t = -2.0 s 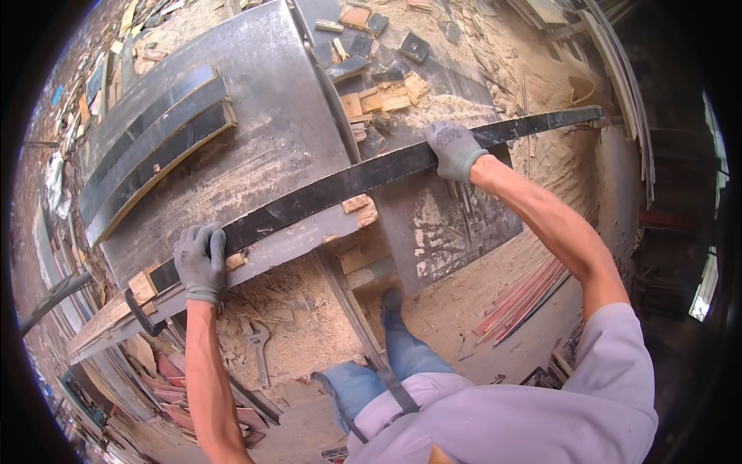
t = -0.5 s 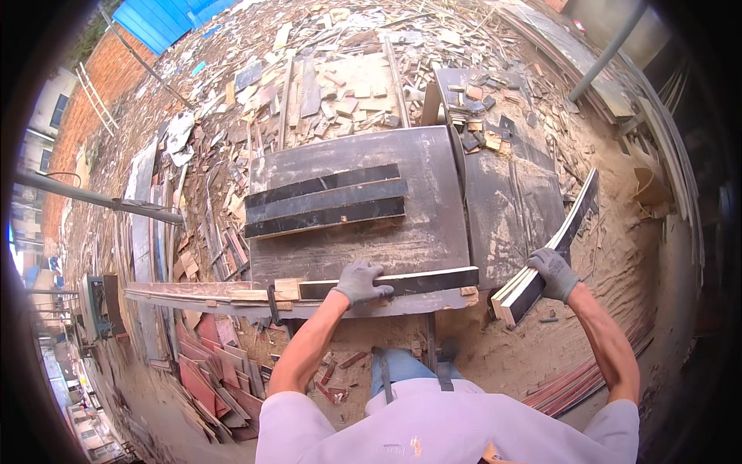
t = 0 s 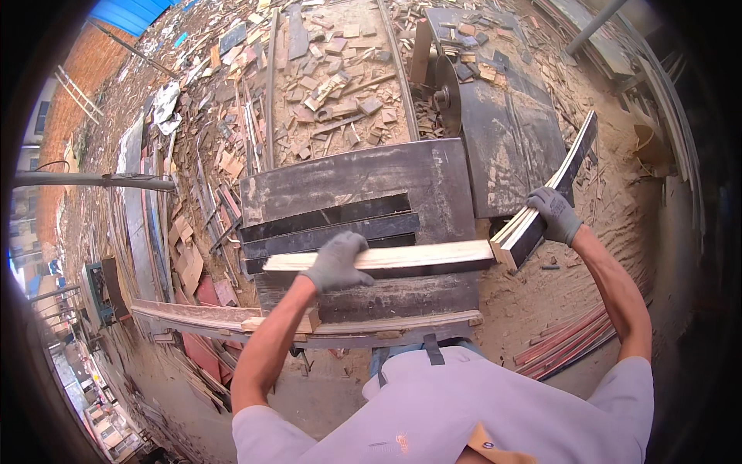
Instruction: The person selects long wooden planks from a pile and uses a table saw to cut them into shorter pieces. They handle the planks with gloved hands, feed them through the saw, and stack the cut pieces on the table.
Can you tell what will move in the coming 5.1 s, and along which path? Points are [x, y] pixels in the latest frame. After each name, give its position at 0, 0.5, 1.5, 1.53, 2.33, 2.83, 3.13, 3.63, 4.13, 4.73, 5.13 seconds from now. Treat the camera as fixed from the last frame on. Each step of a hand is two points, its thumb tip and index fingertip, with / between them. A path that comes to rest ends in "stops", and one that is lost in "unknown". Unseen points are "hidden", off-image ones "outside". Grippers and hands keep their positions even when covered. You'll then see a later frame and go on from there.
bundle of black plywood planks: [554, 197] [545, 199] [491, 258] [490, 259] [467, 283] [471, 304] [459, 312] [456, 313] [473, 312] [466, 306] [470, 302]
short black plywood stack: [383, 260] [329, 206] stops
left hand: [372, 281]/[361, 251] [303, 219]/[310, 206] [315, 343]/[320, 333] [314, 344]/[320, 334] [313, 317]/[317, 317] [398, 319]/[392, 301] [388, 326]/[386, 308] [384, 327]/[382, 310] [392, 330]/[390, 311] [400, 316]/[397, 306] [399, 313]/[395, 305]
right hand: [539, 222]/[530, 207] [536, 217]/[526, 205] [542, 235]/[524, 208] [541, 234]/[525, 210] [544, 245]/[539, 234] [550, 286]/[544, 275] [542, 290]/[535, 280] [537, 293]/[530, 281] [548, 299]/[542, 287] [548, 293]/[543, 279] [543, 290]/[541, 272]

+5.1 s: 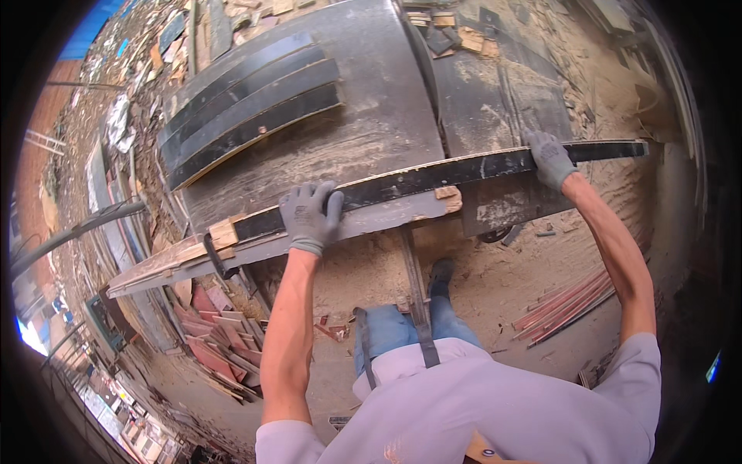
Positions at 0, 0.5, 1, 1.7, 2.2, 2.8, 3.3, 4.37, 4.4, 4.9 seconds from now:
bundle of black plywood planks: [441, 174] [454, 167] [455, 165] [552, 208] [543, 189] [513, 154] [492, 162] [423, 178] [423, 178] [415, 188]
short black plywood stack: hidden hidden hidden [353, 196] [345, 189] [223, 55] [252, 90] [228, 73] stops
sliding saw table with fence: [301, 122] [314, 122] [316, 114] [313, 115] [302, 139] [311, 158] stops
left hand: [340, 195]/[334, 186] [333, 192]/[329, 183] [332, 191]/[327, 184] [344, 190]/[330, 175] [351, 216]/[337, 190] [226, 98]/[219, 82] [239, 114]/[242, 106] [274, 224]/[273, 212] [274, 224]/[273, 212] [337, 209]/[336, 184]
right hand: [540, 160]/[528, 134] [541, 156]/[532, 136] [541, 156]/[531, 136] [554, 214]/[553, 196] [536, 209]/[547, 185] [520, 177]/[525, 158] [501, 174]/[502, 156] [509, 157]/[496, 144] [509, 158]/[498, 146] [515, 168]/[502, 155]

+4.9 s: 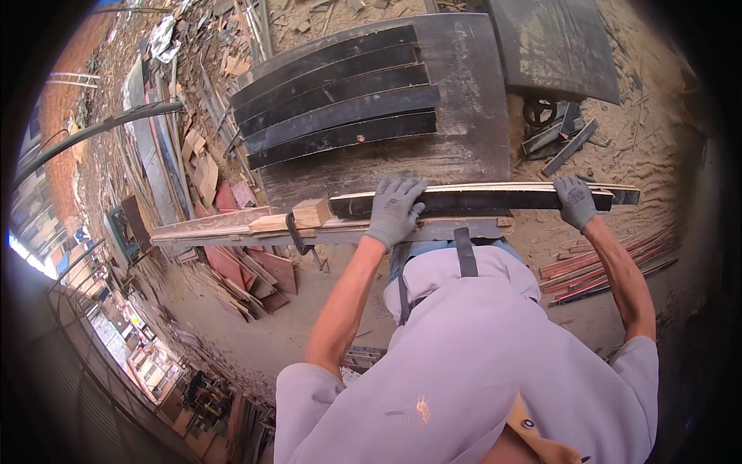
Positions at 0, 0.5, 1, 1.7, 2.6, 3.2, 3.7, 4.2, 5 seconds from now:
bundle of black plywood planks: [481, 198] [462, 207] [481, 205] [491, 203] [494, 183] [490, 171] [564, 168] [596, 108] [596, 108]
short black plywood stack: hidden hidden hidden hidden hidden hidden [427, 180] [429, 188] [407, 252]
sliding saw table with fence: [377, 122] [377, 122] [377, 122] [394, 113] [403, 112] [408, 118] [400, 107] [391, 119] [391, 170]
left hand: [414, 203]/[418, 181] [403, 215]/[407, 195] [398, 219]/[402, 197] [420, 205]/[417, 192] [418, 196]/[412, 189] [417, 192]/[411, 187] [412, 180]/[403, 173] [414, 184]/[407, 180] [414, 267]/[409, 237]
right hand: [563, 201]/[558, 186] [547, 208]/[541, 187] [567, 209]/[562, 196] [566, 208]/[563, 192] [566, 197]/[565, 181] [568, 196]/[567, 179] [570, 205]/[574, 195] [541, 215]/[568, 201] [486, 249]/[499, 234]

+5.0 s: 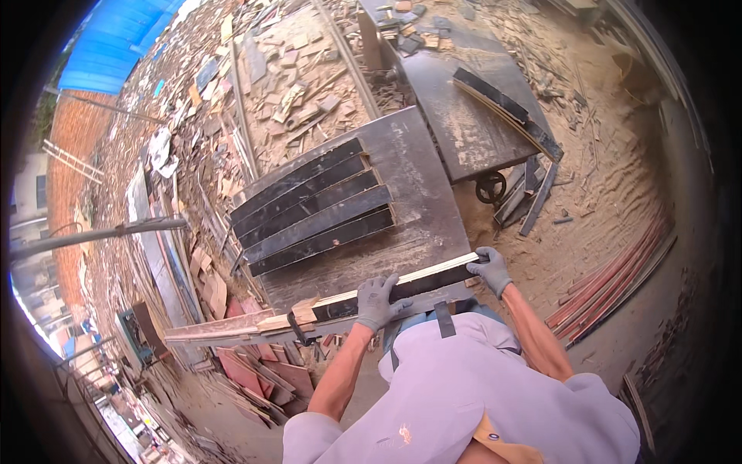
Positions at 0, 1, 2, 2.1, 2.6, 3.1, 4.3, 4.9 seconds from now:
bundle of black plywood planks: [506, 109] [506, 109] [504, 103] [499, 103] [478, 213] [466, 252] [472, 264] [343, 264]
short black plywood stack: [400, 288] [361, 238] [301, 171] stops
left hand: [409, 297]/[397, 272] [349, 253]/[348, 231] [295, 174]/[288, 158] [303, 175]/[287, 156] [429, 195]/[403, 176] [423, 249]/[422, 237] [430, 286]/[430, 270] [354, 307]/[350, 291]
right hand: [469, 263]/[476, 247] [442, 205]/[443, 187] [504, 118]/[524, 87] [503, 120]/[517, 91] [496, 236]/[492, 227] [490, 262]/[479, 245] [528, 243]/[520, 230] [506, 253]/[493, 240]

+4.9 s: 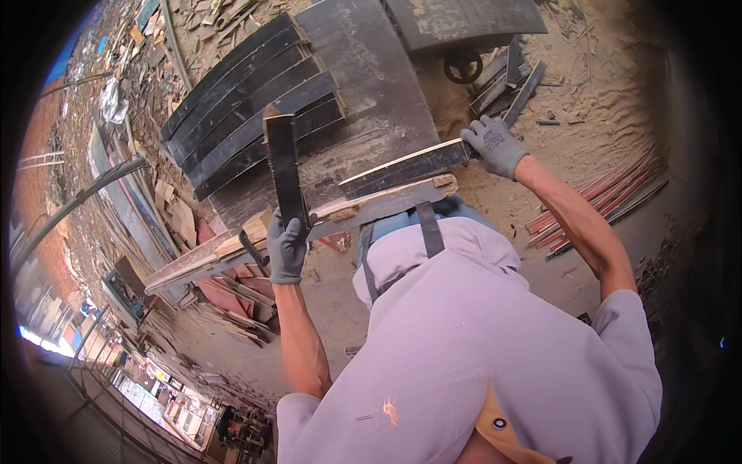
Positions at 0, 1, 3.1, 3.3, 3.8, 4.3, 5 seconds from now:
bundle of black plywood planks: [284, 168] [224, 250] [381, 186] [422, 184] [428, 159] [423, 161] [429, 158]
black plywood strip: [406, 169] [380, 176] [561, 178] [559, 189] [531, 149] stops
left hand: [296, 219]/[292, 200] [250, 268]/[249, 254] [338, 217]/[331, 196] [366, 205]/[367, 181] [386, 178]/[388, 159] [379, 174]/[384, 164] [401, 185]/[393, 154]
right hand: [483, 154]/[468, 136] [451, 160]/[431, 144] [615, 207]/[615, 198] [585, 203]/[597, 189] [454, 147]/[451, 124] [456, 155]/[452, 136] [453, 160]/[448, 143]

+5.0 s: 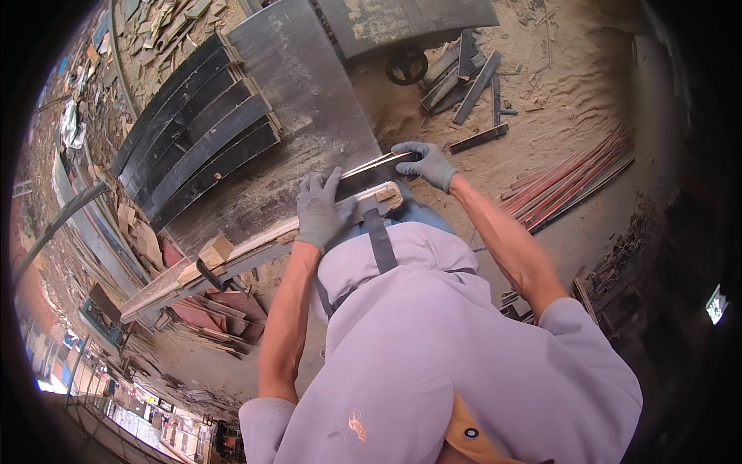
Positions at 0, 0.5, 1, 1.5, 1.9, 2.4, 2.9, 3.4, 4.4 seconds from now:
bundle of black plywood planks: [369, 174] [371, 171] [369, 165] [369, 160] [366, 156] [351, 151] [367, 169] [470, 311] [472, 348]
sliding saw table with fence: [257, 133] [257, 133] [255, 124] [256, 124] [253, 136] [254, 151] [286, 161] stops
left hand: [346, 200]/[336, 170] [361, 209]/[349, 170] [357, 204]/[348, 162] [354, 198]/[347, 161] [351, 196]/[343, 156] [349, 187]/[335, 145] [345, 183]/[348, 171] [463, 319]/[478, 299] [461, 339]/[466, 336]
right hand: [399, 169]/[394, 151] [403, 163]/[412, 142] [410, 160]/[416, 157] [410, 157]/[415, 157] [442, 228]/[443, 225] [454, 264]/[454, 260] [444, 259]/[448, 252] [454, 335]/[485, 305] [464, 369]/[470, 362]

